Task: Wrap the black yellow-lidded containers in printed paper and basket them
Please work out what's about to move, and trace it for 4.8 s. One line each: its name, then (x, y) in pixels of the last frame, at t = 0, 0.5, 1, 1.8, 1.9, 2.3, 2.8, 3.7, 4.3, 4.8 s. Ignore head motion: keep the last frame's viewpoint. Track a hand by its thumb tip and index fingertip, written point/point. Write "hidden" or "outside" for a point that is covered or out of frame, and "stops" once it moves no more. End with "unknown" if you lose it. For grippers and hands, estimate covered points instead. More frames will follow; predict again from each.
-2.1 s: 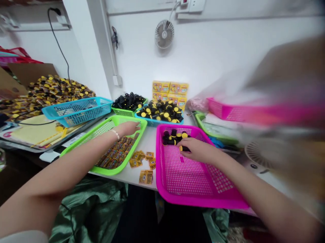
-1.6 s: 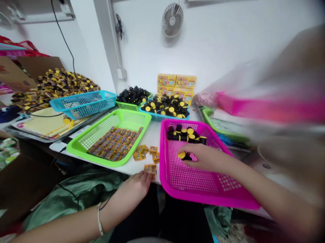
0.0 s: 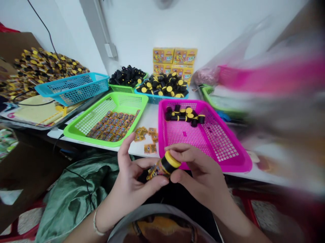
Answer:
black container with yellow lid: (168, 164) (161, 164) (165, 167) (159, 179) (159, 176) (166, 153) (165, 139) hidden hidden hidden
black container with yellow lid: (194, 122) (194, 122) (194, 122) (194, 122) (194, 122) (194, 122) (194, 122) (195, 121) (190, 134) (215, 167)
yellow printed paper sleeve: (156, 171) (158, 165) (162, 171) (164, 162) (165, 161) (166, 156) (165, 142) hidden hidden hidden
left hand: (164, 174)/(135, 134) (165, 174)/(135, 145) (176, 173)/(144, 136) (177, 198)/(170, 142) (171, 188)/(168, 145) (178, 169)/(174, 151) (176, 153)/(173, 140) (138, 111)/(137, 109) unknown
right hand: (165, 172)/(172, 163) (167, 166)/(172, 166) (165, 178)/(165, 162) (169, 194)/(157, 181) (168, 187)/(157, 178) (173, 164)/(168, 152) (174, 154)/(170, 139) (190, 119)/(190, 117) (193, 138)/(188, 134) (224, 168)/(220, 149)

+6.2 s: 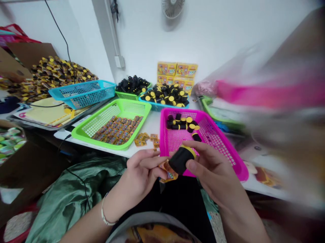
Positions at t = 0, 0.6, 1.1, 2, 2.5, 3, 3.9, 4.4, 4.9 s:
black container with yellow lid: (182, 159) (177, 169) (169, 170) (163, 173) (163, 172) (163, 160) hidden hidden hidden
black container with yellow lid: (197, 138) (197, 138) (197, 138) (197, 138) (197, 138) (197, 138) (195, 138) (202, 154) (217, 190)
yellow printed paper sleeve: (169, 172) (161, 180) (161, 175) (160, 179) (160, 173) (160, 167) hidden hidden hidden
left hand: (160, 169)/(161, 155) (172, 181)/(149, 150) (174, 179)/(144, 152) (184, 186)/(172, 155) (178, 179)/(161, 137) (169, 167)/(168, 151) (139, 114)/(138, 111) (145, 167)/(156, 159) (143, 156)/(148, 156)
right hand: (184, 162)/(185, 143) (176, 180)/(180, 171) (173, 182)/(173, 159) (167, 182)/(163, 171) (167, 181)/(161, 175) (169, 167)/(166, 159) (189, 140)/(190, 137) unknown

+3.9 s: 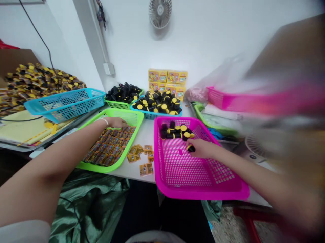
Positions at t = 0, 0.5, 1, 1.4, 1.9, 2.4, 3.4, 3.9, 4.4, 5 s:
black container with yellow lid: (190, 148) (198, 167) (220, 220) (215, 221) (208, 225) (208, 201) (169, 209) (166, 207) (169, 207) (167, 212)
yellow printed paper sleeve: (146, 169) (146, 167) (144, 169) (143, 169) (143, 174) (164, 199) (159, 200) (162, 198) (165, 200) (163, 204)
left hand: (131, 125)/(130, 122) (139, 187)/(150, 175) (137, 175)/(142, 173) (133, 178)/(141, 177) (140, 175)/(143, 174) (161, 205)/(165, 191) (166, 214)/(153, 191) (176, 213)/(152, 175) (181, 216)/(171, 164) (186, 230)/(169, 167)

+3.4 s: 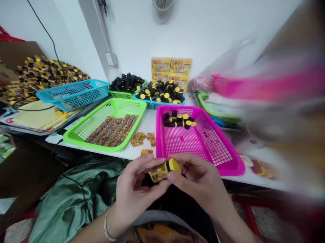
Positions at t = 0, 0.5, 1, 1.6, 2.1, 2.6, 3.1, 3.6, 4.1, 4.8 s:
black container with yellow lid: (167, 170) (164, 168) (168, 171) (166, 172) (123, 106) hidden hidden hidden hidden hidden
black container with yellow lid: hidden hidden hidden hidden (164, 120) (167, 122) (186, 146) (193, 165) (194, 160) (172, 171)
yellow printed paper sleeve: (159, 173) (163, 172) (166, 175) (164, 177) (123, 108) hidden hidden hidden hidden hidden
yellow printed paper sleeve: hidden hidden hidden hidden (145, 155) (145, 155) (147, 153) (145, 153) (159, 169) (156, 180)
left hand: (165, 182)/(154, 158) (174, 177)/(153, 147) (178, 184)/(172, 142) (182, 191)/(169, 143) (128, 107)/(126, 106) (128, 113)/(127, 110) (143, 165)/(151, 163) (142, 158)/(146, 155) (158, 165)/(153, 153) (152, 183)/(133, 148)
right hand: (167, 174)/(170, 161) (165, 180)/(160, 165) (170, 185)/(168, 170) (171, 187)/(166, 176) (189, 139)/(185, 129) (170, 122)/(170, 124) (194, 152)/(185, 143) (200, 171)/(192, 158) (200, 164)/(197, 143) (176, 177)/(174, 157)

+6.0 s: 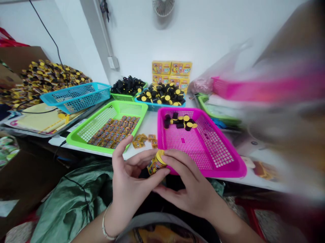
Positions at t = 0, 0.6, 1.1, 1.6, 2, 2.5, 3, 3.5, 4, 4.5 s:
black container with yellow lid: (157, 163) (163, 170) (160, 176) (156, 167) (120, 108) hidden hidden hidden hidden hidden
black container with yellow lid: (167, 124) (167, 124) (167, 124) (167, 124) (167, 124) (166, 123) (186, 149) (214, 169) (195, 158) (179, 170)
yellow printed paper sleeve: (155, 165) (160, 176) (157, 173) (154, 171) hidden hidden hidden hidden hidden hidden
yellow printed paper sleeve: hidden hidden hidden hidden (148, 154) (148, 154) (149, 159) (148, 155) (175, 177) (166, 176)
left hand: (168, 171)/(135, 139) (178, 180)/(164, 148) (184, 200)/(178, 156) (162, 176)/(161, 163) (128, 111)/(126, 109) (133, 115)/(131, 114) (136, 168)/(149, 162) (146, 155)/(148, 150) (173, 182)/(158, 143) (166, 181)/(142, 137)
right hand: (158, 183)/(160, 160) (165, 183)/(160, 173) (163, 196)/(159, 178) (166, 180)/(158, 171) (195, 152)/(190, 147) (161, 120)/(161, 117) (191, 155)/(182, 152) (216, 174)/(216, 155) (199, 155)/(197, 143) (179, 181)/(179, 159)

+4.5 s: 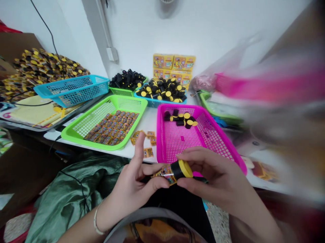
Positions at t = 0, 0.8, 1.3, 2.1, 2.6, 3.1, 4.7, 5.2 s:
black container with yellow lid: (179, 170) (172, 170) (167, 170) (169, 172) (156, 169) (159, 186) hidden hidden
black container with yellow lid: hidden hidden hidden hidden hidden hidden (194, 131) (200, 147)
yellow printed paper sleeve: (165, 175) (169, 180) (163, 177) (157, 176) (153, 176) hidden hidden hidden
left hand: (165, 181)/(140, 134) (172, 177)/(157, 136) (187, 179)/(176, 145) (162, 180)/(162, 138) (175, 179)/(160, 135) (187, 224)/(175, 144) (137, 162)/(149, 155) (144, 156)/(147, 160)
right hand: (178, 182)/(180, 160) (178, 180)/(171, 153) (165, 185)/(166, 162) (176, 181)/(169, 168) (159, 198)/(156, 170) (171, 206)/(157, 195) (190, 133)/(187, 130) unknown

